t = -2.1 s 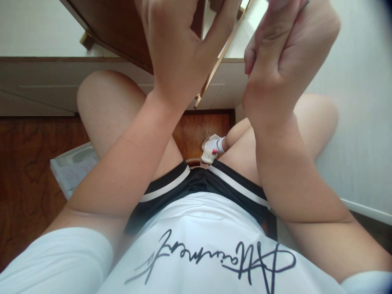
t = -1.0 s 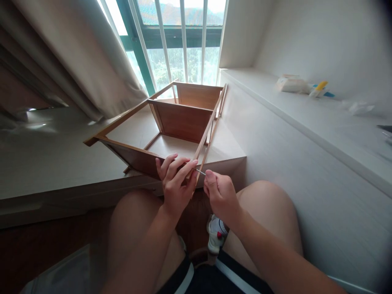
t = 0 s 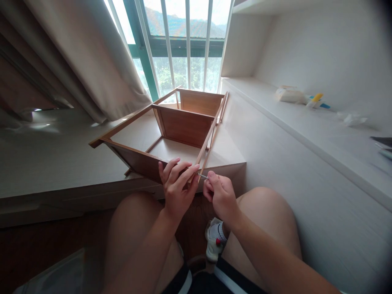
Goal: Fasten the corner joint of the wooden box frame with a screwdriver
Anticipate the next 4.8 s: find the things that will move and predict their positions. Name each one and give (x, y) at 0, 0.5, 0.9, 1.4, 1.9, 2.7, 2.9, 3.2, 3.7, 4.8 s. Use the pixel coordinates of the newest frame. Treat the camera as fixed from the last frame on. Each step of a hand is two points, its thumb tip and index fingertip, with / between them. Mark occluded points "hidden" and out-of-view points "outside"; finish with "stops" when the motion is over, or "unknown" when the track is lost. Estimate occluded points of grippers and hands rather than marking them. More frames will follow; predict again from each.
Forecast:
right hand: (210, 173)/(213, 192) (208, 173)/(208, 188) (211, 185)/(215, 178) (214, 185)/(213, 179) (214, 185)/(213, 183) (214, 186)/(209, 183) (214, 187)/(209, 185) (214, 186)/(208, 183) (214, 185)/(208, 181) (212, 182)/(209, 194)

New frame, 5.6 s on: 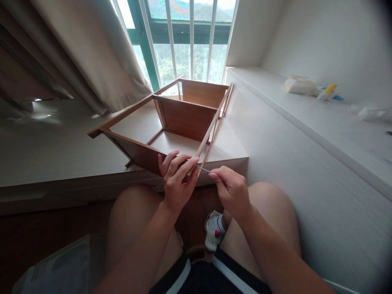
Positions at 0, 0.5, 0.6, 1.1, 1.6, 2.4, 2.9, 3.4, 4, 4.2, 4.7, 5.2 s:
right hand: (213, 177)/(210, 179) (212, 172)/(211, 187) (213, 170)/(213, 186) (211, 177)/(210, 187) (210, 183)/(210, 189) (209, 176)/(208, 186) (211, 172)/(210, 186) (210, 172)/(211, 189) (210, 177)/(210, 188) (211, 178)/(210, 182) (209, 173)/(208, 188) (210, 172)/(210, 186)

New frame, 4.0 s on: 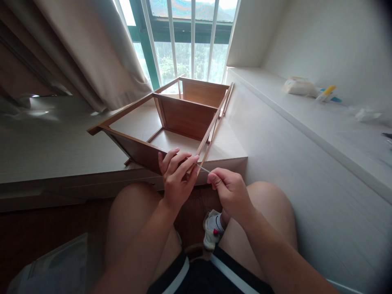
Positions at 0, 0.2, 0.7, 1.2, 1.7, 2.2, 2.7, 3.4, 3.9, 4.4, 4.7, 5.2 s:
right hand: (210, 175)/(210, 186) (211, 176)/(210, 181) (209, 171)/(208, 186) (210, 170)/(210, 184) (212, 173)/(218, 183) (211, 172)/(212, 189) (208, 175)/(210, 192) (209, 180)/(211, 187) (212, 171)/(212, 175) (213, 172)/(216, 175) (211, 171)/(216, 170) (210, 174)/(217, 177)

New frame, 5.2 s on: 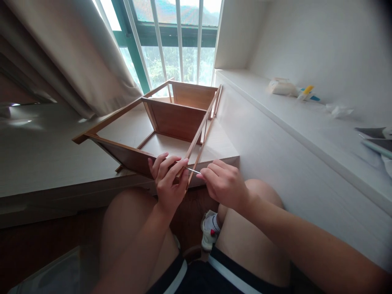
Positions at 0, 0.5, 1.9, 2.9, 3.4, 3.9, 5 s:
right hand: (201, 176)/(207, 179) (196, 175)/(200, 187) (202, 172)/(204, 188) (209, 185)/(204, 177) (207, 174)/(210, 183) (208, 173)/(207, 179) (202, 174)/(211, 189)

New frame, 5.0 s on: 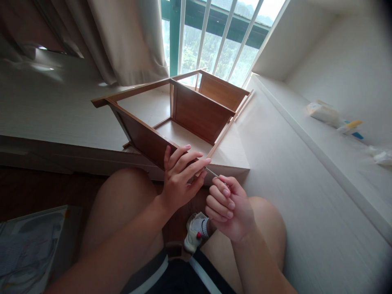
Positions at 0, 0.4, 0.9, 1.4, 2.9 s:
right hand: (221, 178)/(225, 197) (220, 188)/(219, 181) (225, 178)/(221, 190) unknown

